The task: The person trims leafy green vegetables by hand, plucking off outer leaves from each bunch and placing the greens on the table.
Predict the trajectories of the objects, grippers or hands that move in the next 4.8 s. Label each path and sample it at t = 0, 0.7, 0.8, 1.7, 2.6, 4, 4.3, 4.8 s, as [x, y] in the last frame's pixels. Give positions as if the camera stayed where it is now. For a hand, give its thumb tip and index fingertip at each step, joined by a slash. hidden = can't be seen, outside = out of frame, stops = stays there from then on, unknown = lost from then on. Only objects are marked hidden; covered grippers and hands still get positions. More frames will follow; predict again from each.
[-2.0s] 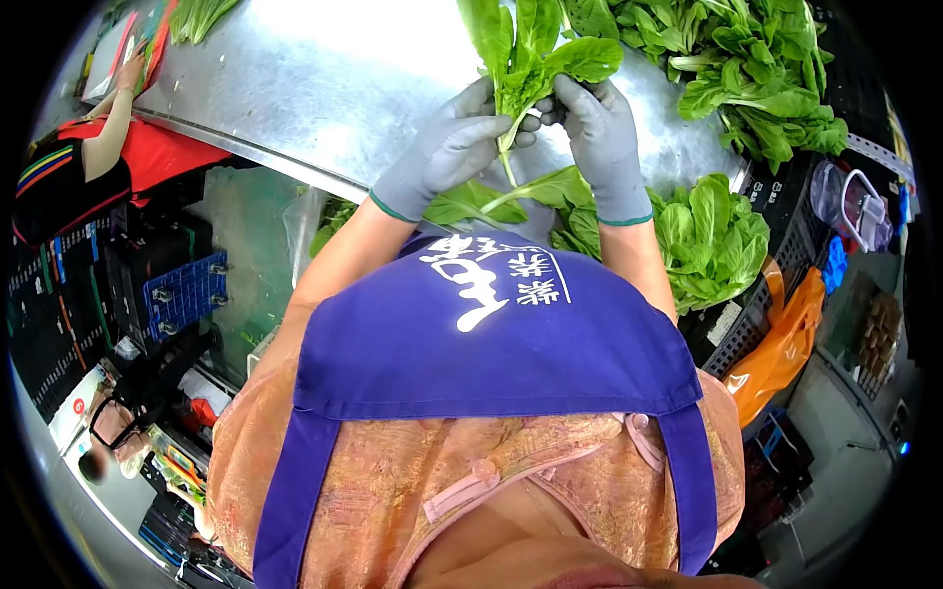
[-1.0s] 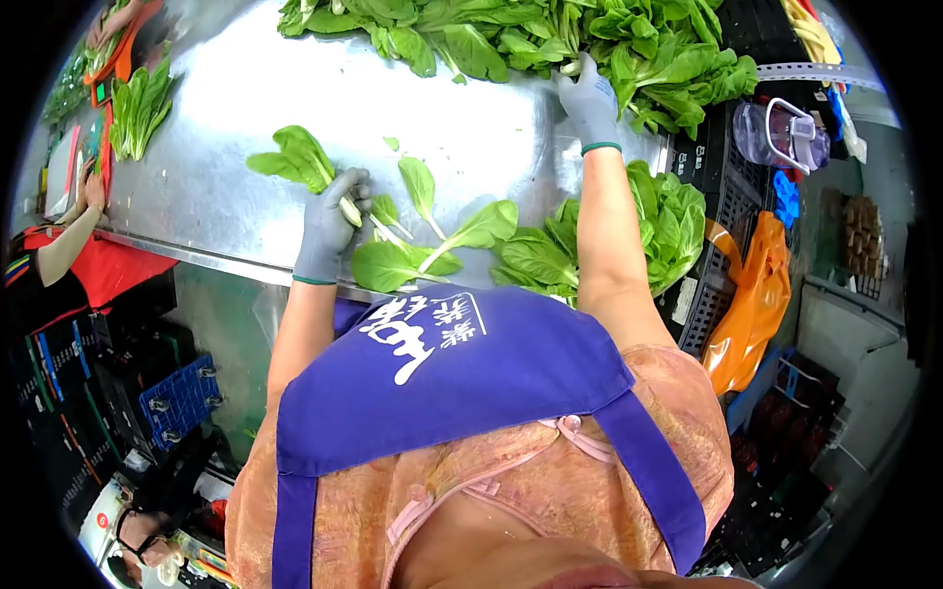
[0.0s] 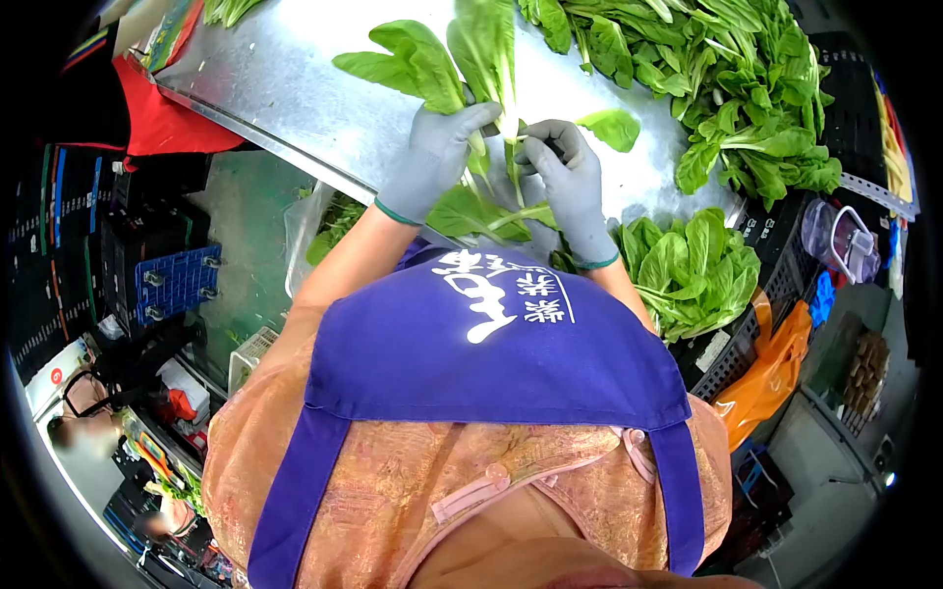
bunch of leafy greens: [420, 74] [446, 76] [456, 78] [484, 80] [459, 81] [481, 75] [476, 77] [475, 84]
leafy green plant: [489, 56] [570, 76] [576, 79] [583, 82] [620, 85] [548, 83] hidden hidden
left hand: [495, 111]/[496, 103] [515, 125]/[507, 111] [521, 129]/[514, 113] [524, 147]/[524, 136] [483, 151]/[479, 136] [525, 133]/[521, 119] stops
right hand: [534, 144]/[529, 134] [530, 134]/[533, 117] [533, 137]/[536, 119] [554, 141]/[540, 116] [575, 130]/[578, 107] [545, 146]/[549, 125] [549, 132]/[556, 119] [549, 126]/[562, 105]

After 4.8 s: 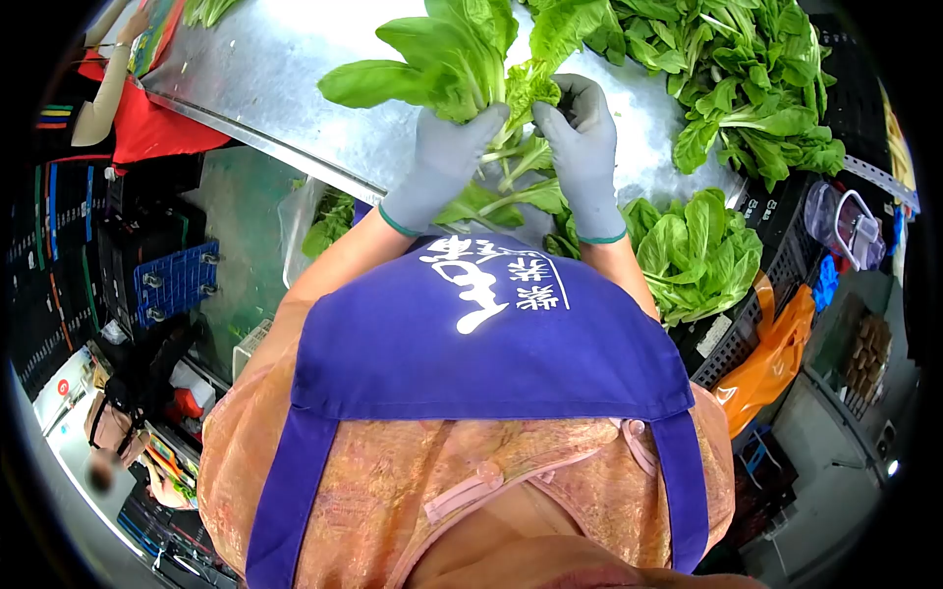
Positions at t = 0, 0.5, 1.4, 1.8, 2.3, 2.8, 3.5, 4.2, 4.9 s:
bunch of leafy greens: [454, 66] [458, 63] [477, 68] [480, 68] [484, 69] [494, 80] [464, 73] [495, 71] [475, 75]
left hand: [506, 113]/[497, 97] [496, 121]/[511, 93] [512, 128]/[521, 117] [517, 127]/[515, 101] [513, 141]/[507, 106] [514, 148]/[512, 110] [479, 137]/[485, 113] [512, 148]/[518, 129] [508, 133]/[512, 112]
right hand: [535, 107]/[549, 84] [548, 116]/[557, 88] [543, 138]/[548, 119] [544, 136]/[543, 113] [594, 110]/[600, 93] [551, 125]/[550, 99] [684, 96]/[677, 82] [516, 123]/[512, 106] [590, 82]/[591, 73]

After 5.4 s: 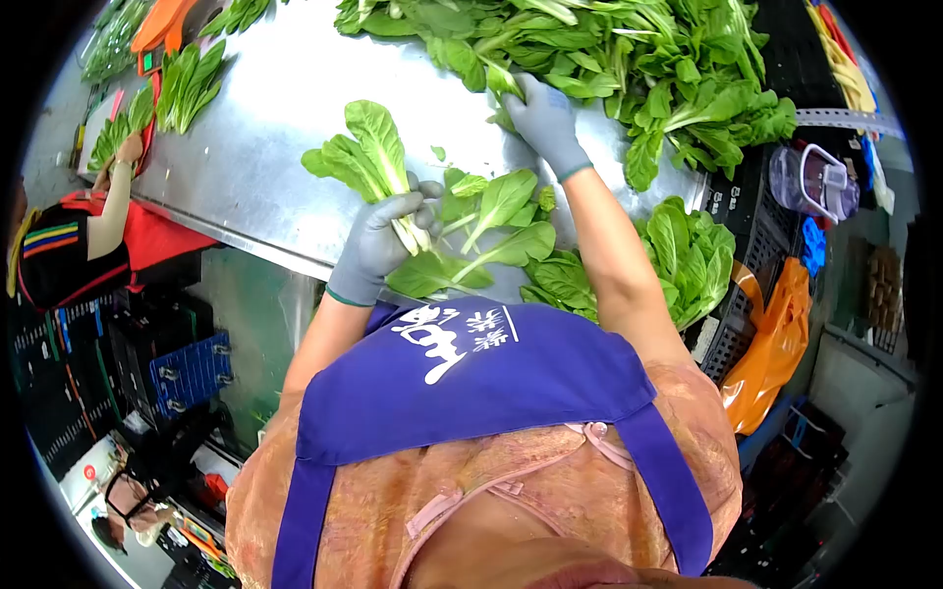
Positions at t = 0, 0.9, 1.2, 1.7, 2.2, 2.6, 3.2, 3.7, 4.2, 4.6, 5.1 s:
bunch of leafy greens: [371, 165] [382, 165] [405, 151] [336, 152] [398, 144] [366, 147] [386, 156] [395, 156] [390, 155] [411, 150] [400, 150]
leafy green plant: [486, 66] [549, 130] [520, 107] [364, 117] [441, 120] [391, 115] [463, 118] [471, 124] [444, 123] [461, 97] [466, 113]
left hand: [413, 197]/[417, 183] [435, 195]/[431, 192] [462, 199]/[464, 181] [408, 177]/[416, 160] [446, 203]/[453, 183] [422, 192]/[429, 172] [442, 205]/[443, 188] [441, 208]/[445, 194] [442, 193]/[438, 169] [457, 203]/[449, 170] [451, 200]/[445, 177]
right hand: [504, 95]/[514, 84] [535, 175]/[557, 140] [520, 158]/[534, 111] [486, 193]/[487, 181] [465, 189]/[473, 185] [493, 176]/[485, 173] [484, 176]/[477, 177] [493, 181]/[483, 183] [487, 170]/[485, 149] [475, 160]/[471, 145] [485, 165]/[484, 152]

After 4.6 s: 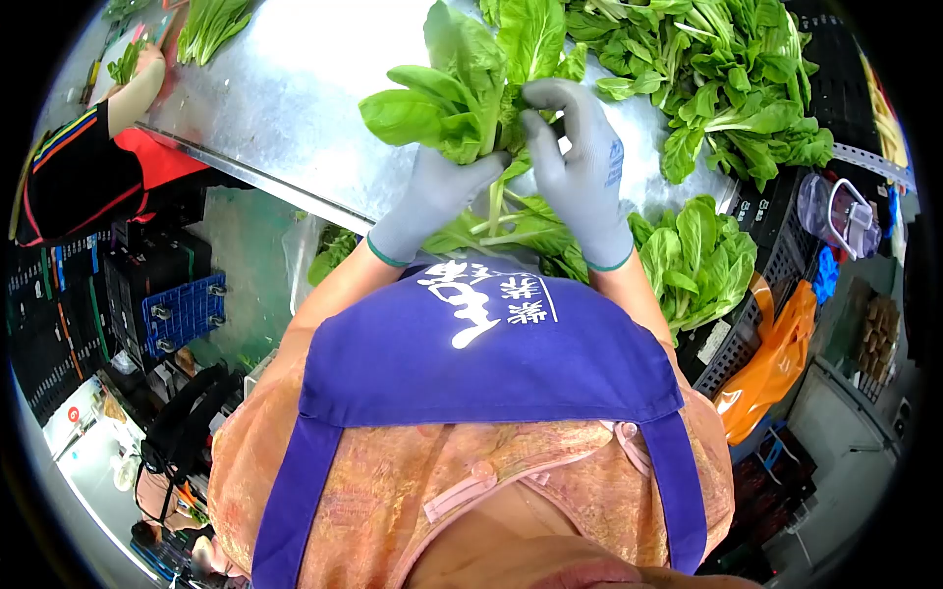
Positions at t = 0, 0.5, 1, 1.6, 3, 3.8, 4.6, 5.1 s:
bunch of leafy greens: [464, 96] [448, 95] [449, 92] [462, 90] [463, 81] [364, 85] [362, 101] [360, 105]
leafy green plant: [528, 52] [526, 70] [520, 72] hidden hidden hidden hidden hidden
leafy green plant: hidden hidden hidden hidden hidden hidden [495, 66] [479, 135]
small leafy green plant: hidden hidden hidden hidden hidden hidden [490, 112] [492, 194]
large leafy green plant: hidden hidden hidden hidden hidden [508, 7] [503, 40] [495, 83]
left hand: [503, 159]/[498, 125] [497, 155]/[492, 131] [507, 148]/[503, 124] [500, 162]/[504, 133] [484, 135]/[494, 115] [404, 120]/[407, 105] [399, 125]/[400, 119] [388, 122]/[400, 115]
right hand: [535, 116]/[535, 100] [537, 125]/[536, 113] [550, 109]/[550, 99] [541, 117]/[530, 86] [510, 139]/[509, 100] [512, 47]/[525, 25] [583, 60]/[566, 62] [513, 163]/[524, 133]

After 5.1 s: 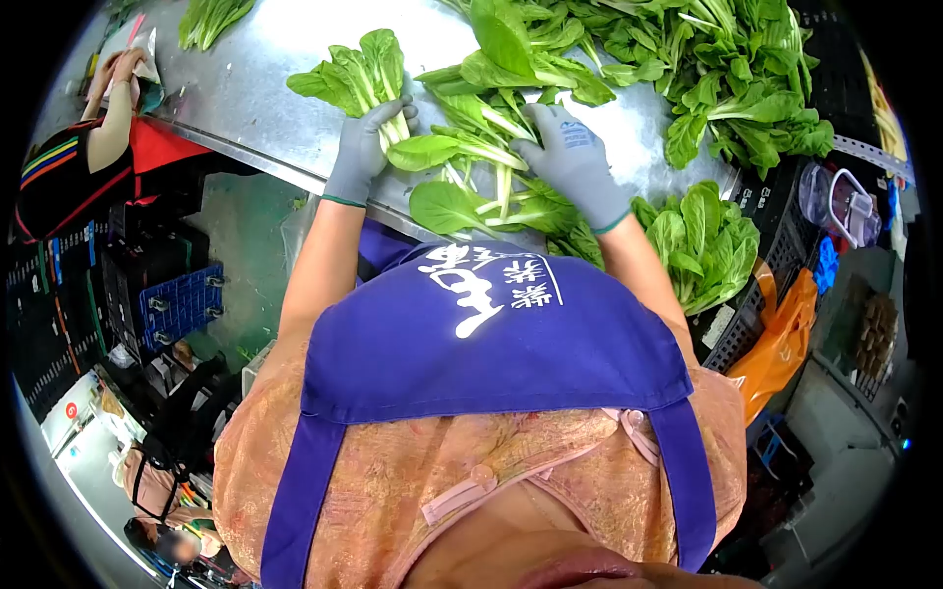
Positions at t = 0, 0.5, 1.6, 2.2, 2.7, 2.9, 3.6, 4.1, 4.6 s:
bunch of leafy greens: [365, 85] [309, 68] [398, 67] [397, 55] [406, 48] [439, 44] [240, 40] [274, 61] [267, 77]
leafy green plant: [486, 115] [637, 44] [596, 61] [518, 38] [519, 39] [511, 35] hidden hidden hidden
small leafy green plant: [457, 147] [457, 147] [457, 147] [457, 147] [457, 147] [457, 147] [457, 147] [457, 147] [502, 175]
left hand: [393, 102]/[405, 96] [340, 90]/[362, 51] [466, 130]/[463, 104] [482, 101]/[483, 90] [482, 100]/[480, 86] [485, 106]/[491, 95] [275, 71]/[237, 65] [309, 65]/[272, 41] [464, 154]/[461, 133]
right hand: [520, 143]/[531, 113] [631, 85]/[605, 58] [545, 114]/[537, 92] [509, 121]/[505, 106] [506, 120]/[511, 103] [492, 122]/[508, 98] [573, 138]/[573, 118] [622, 150]/[633, 129] [540, 188]/[536, 169]

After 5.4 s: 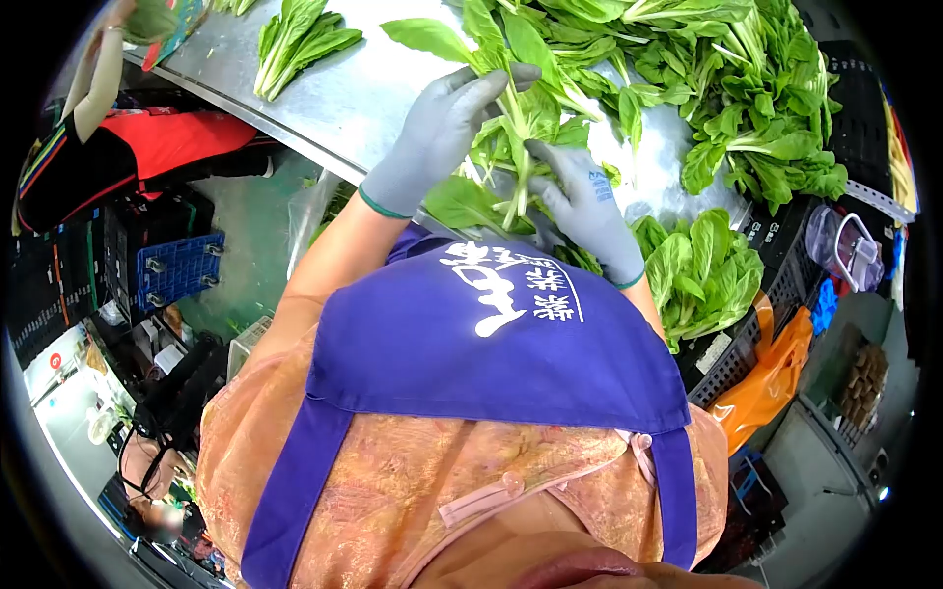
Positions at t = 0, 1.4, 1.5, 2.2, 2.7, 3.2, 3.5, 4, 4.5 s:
small leafy green plant: [498, 81] [529, 79] [529, 80] [411, 59] [413, 59] [453, 57] [449, 52] [410, 69] [417, 33]
large leafy green plant: [548, 66] [548, 66] [548, 66] [548, 66] [535, 75] [590, 45] [607, 46] [616, 39] [479, 38]
left hand: [496, 72]/[529, 73] [515, 99]/[533, 98] [515, 99]/[533, 98] [475, 98]/[487, 89] [478, 95]/[491, 85] [538, 97]/[535, 89] [532, 94]/[537, 102] [491, 108]/[495, 91] [493, 76]/[499, 69]
right hand: [537, 170]/[537, 139] [546, 137]/[534, 136] [546, 137]/[534, 138] [514, 179]/[523, 148] [581, 116]/[590, 94] [553, 114]/[559, 100] [552, 111]/[557, 100] [570, 113]/[589, 99] [569, 114]/[576, 94]

